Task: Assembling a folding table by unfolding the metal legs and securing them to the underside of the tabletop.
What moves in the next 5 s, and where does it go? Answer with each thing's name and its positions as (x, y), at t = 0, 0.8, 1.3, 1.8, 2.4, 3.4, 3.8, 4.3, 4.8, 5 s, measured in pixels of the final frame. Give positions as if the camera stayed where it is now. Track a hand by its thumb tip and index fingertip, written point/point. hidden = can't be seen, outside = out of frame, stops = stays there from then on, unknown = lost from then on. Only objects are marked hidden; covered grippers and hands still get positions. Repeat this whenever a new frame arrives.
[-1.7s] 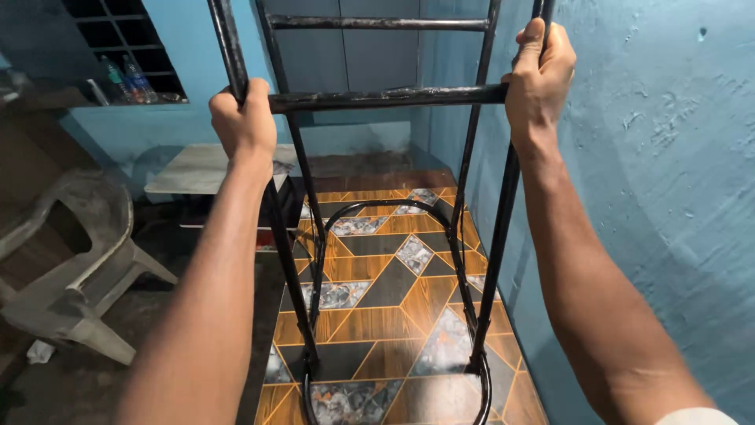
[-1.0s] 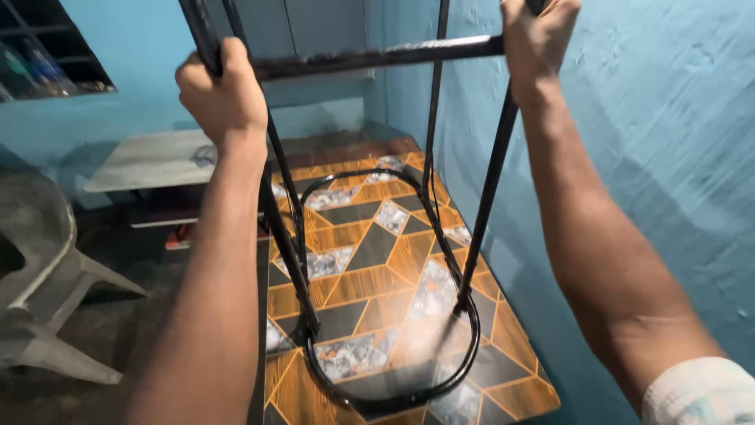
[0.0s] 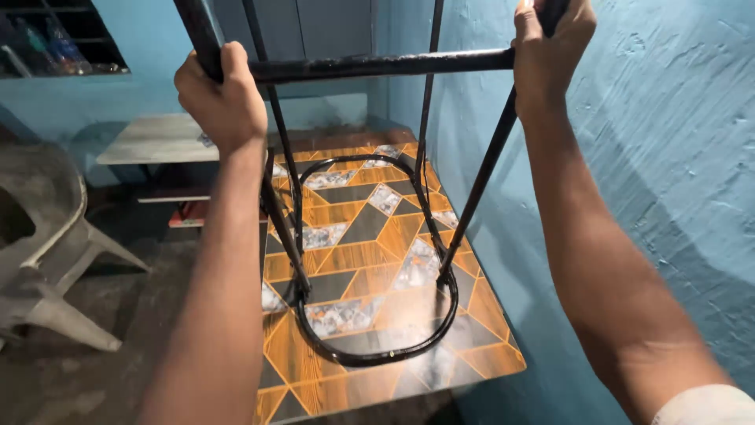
patterned table with black metal legs: (372, 230) (369, 236) (366, 232) (360, 218) (360, 218) (360, 218) (360, 218) (360, 218) (357, 192) (352, 184)
left hand: (227, 42)/(228, 75) (228, 62)/(222, 102) (231, 46)/(240, 88) (212, 138)/(219, 136) (134, 159)/(143, 161) (292, 64)/(291, 61) (328, 4)/outside outside outside outside
right hand: outside/(537, 10) (538, 22)/(548, 32) (526, 40)/(528, 46) (291, 166)/(284, 163) (209, 164)/(202, 156) (303, 111)/(304, 110) (331, 62)/(333, 58) outside (393, 0)/outside (414, 24)/(420, 15)

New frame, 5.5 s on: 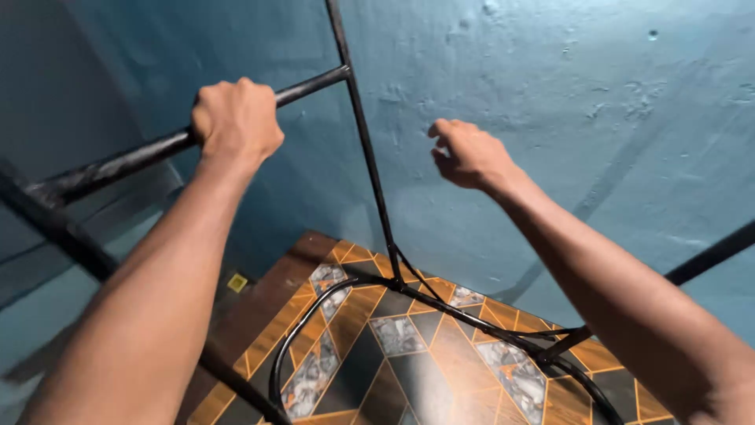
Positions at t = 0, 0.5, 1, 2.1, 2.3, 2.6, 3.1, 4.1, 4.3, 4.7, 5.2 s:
patterned table with black metal legs: (425, 384) (421, 395) outside outside outside outside (416, 423) (434, 408) (438, 410) (448, 407) (445, 386)
left hand: (257, 124)/(255, 120) (262, 127)/(259, 123) (319, 137)/(285, 96) (351, 413)/(343, 415) outside (307, 406)/(295, 409) (310, 365)/(300, 389) (325, 353)/(320, 369) (323, 355)/(321, 368) (322, 359)/(317, 377) (373, 415)/outside
right hand: (437, 153)/(433, 137) (412, 191)/(408, 174) (483, 254)/(487, 236) outside outside outside outside outside outside outside outside

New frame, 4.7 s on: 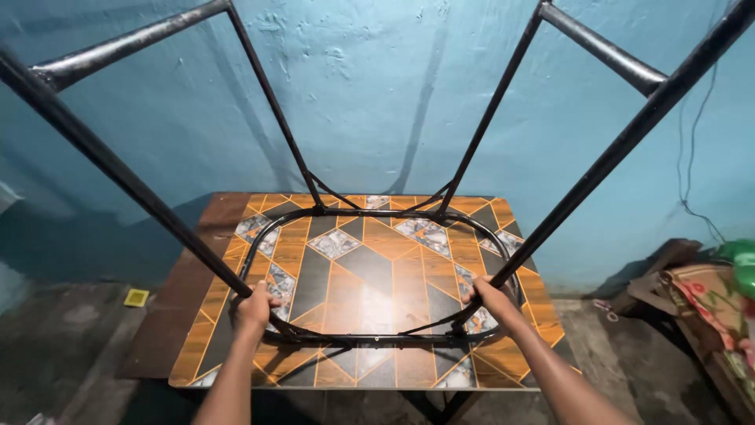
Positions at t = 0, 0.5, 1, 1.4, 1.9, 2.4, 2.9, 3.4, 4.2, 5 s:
patterned table with black metal legs: (375, 274) (368, 266) (368, 266) (368, 266) (368, 266) (363, 254) (363, 257) (364, 257) (365, 250) (376, 247)
left hand: (264, 281)/(266, 297) (323, 300)/(309, 317) (342, 237)/(330, 244) (324, 199)/(316, 197) (313, 169)/(312, 163) (310, 180)/(310, 178) (310, 189)/(309, 191) (312, 188)/(311, 184) (312, 178)/(307, 173) (318, 181)/(308, 180)
right hand: (474, 276)/(472, 293) (454, 316)/(465, 333) (401, 254)/(408, 262) (408, 215)/(415, 215) (425, 186)/(427, 178) (436, 202)/(442, 194) (440, 201)/(441, 202) (440, 200)/(440, 200) (456, 200)/(457, 196) (453, 205)/(460, 201)

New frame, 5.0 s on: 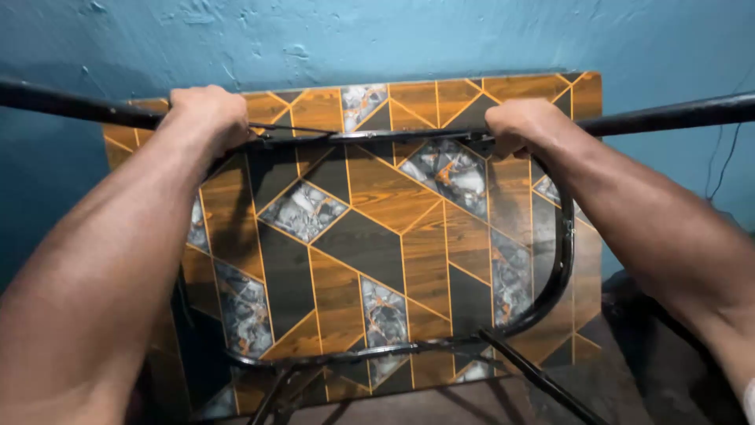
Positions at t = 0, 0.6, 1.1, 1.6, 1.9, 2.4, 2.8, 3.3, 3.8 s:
left hand: (250, 142)/(230, 135) (230, 135)/(225, 125) (229, 112)/(225, 112) (223, 127)/(217, 134) (223, 126)/(219, 128) (221, 104)/(219, 102) stops
right hand: (502, 166)/(514, 159) (509, 157)/(510, 150) (522, 143)/(519, 137) (517, 137)/(511, 134) (515, 137)/(508, 135) (515, 139)/(510, 139) (517, 143)/(516, 146) (518, 147)/(520, 149) (495, 134)/(496, 128)

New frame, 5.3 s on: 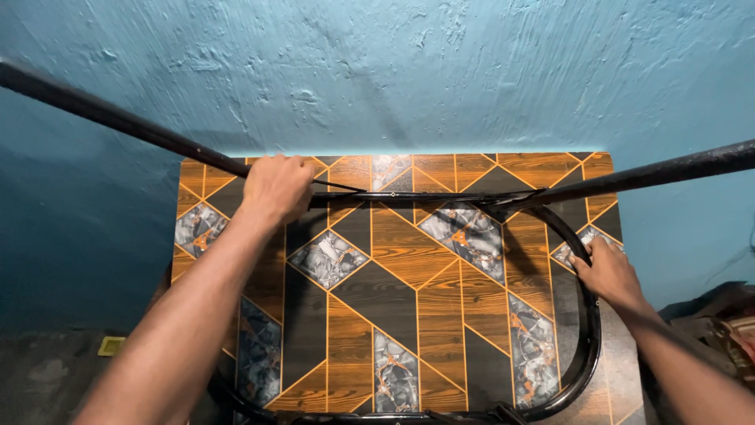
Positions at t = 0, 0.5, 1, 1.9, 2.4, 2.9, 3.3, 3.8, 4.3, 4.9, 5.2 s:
patterned table with black metal legs: (387, 293) (385, 295) (380, 297) (374, 289) (376, 298) (378, 301) (375, 307) (374, 305) (379, 312) (384, 340) (390, 347)
left hand: (299, 184)/(298, 182) (194, 162)/(193, 169) (77, 124)/(175, 109) (134, 141)/(205, 157) (140, 141)/(208, 162) (149, 145)/(213, 169) (162, 146)/(219, 170) (173, 148)/(227, 170) (184, 147)/(237, 170) (162, 166)/(226, 182) (142, 182)/(213, 192)
right hand: (572, 257)/(591, 252) (573, 182)/(570, 141) (588, 158)/(571, 195) (576, 137)/(576, 188) (575, 141)/(581, 191) (560, 147)/(568, 192) (552, 154)/(559, 196) (555, 159)/(563, 200) (572, 171)/(576, 214) (598, 192)/(600, 240) (608, 188)/(611, 245)

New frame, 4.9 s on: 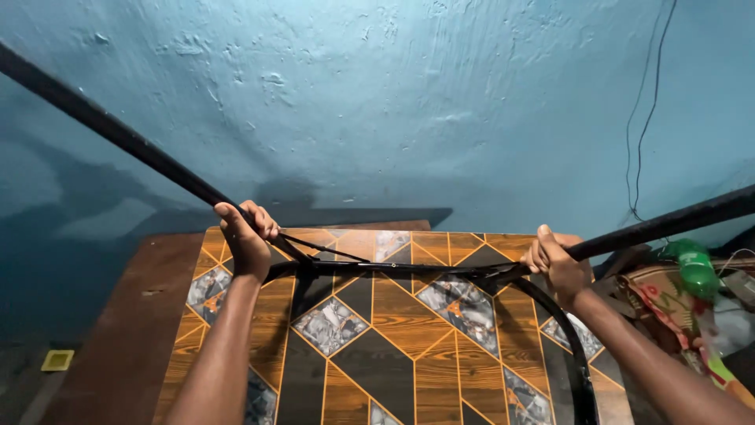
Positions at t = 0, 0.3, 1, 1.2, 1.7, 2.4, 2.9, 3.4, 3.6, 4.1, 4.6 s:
patterned table with black metal legs: (387, 359) (395, 360) (398, 351) (397, 345) (401, 337) (403, 332) (403, 317) (407, 319) (404, 309) (402, 315) (416, 308)
left hand: (213, 205)/(253, 224) (201, 215)/(245, 230) (220, 189)/(230, 232) (214, 193)/(231, 232) (212, 204)/(229, 240) (215, 205)/(229, 238) (206, 205)/(224, 232) (192, 222)/(219, 246) (189, 238)/(213, 258) (300, 262)/(285, 275) (251, 291)/(225, 285)
right hand: (542, 225)/(550, 261) (546, 217)/(556, 259) (559, 192)/(557, 228) (558, 203)/(555, 237) (551, 210)/(547, 244) (552, 217)/(537, 236) (562, 211)/(548, 212) (535, 191)/(535, 189) (544, 196)/(553, 196) (518, 234)/(532, 240) (535, 242)/(543, 250)

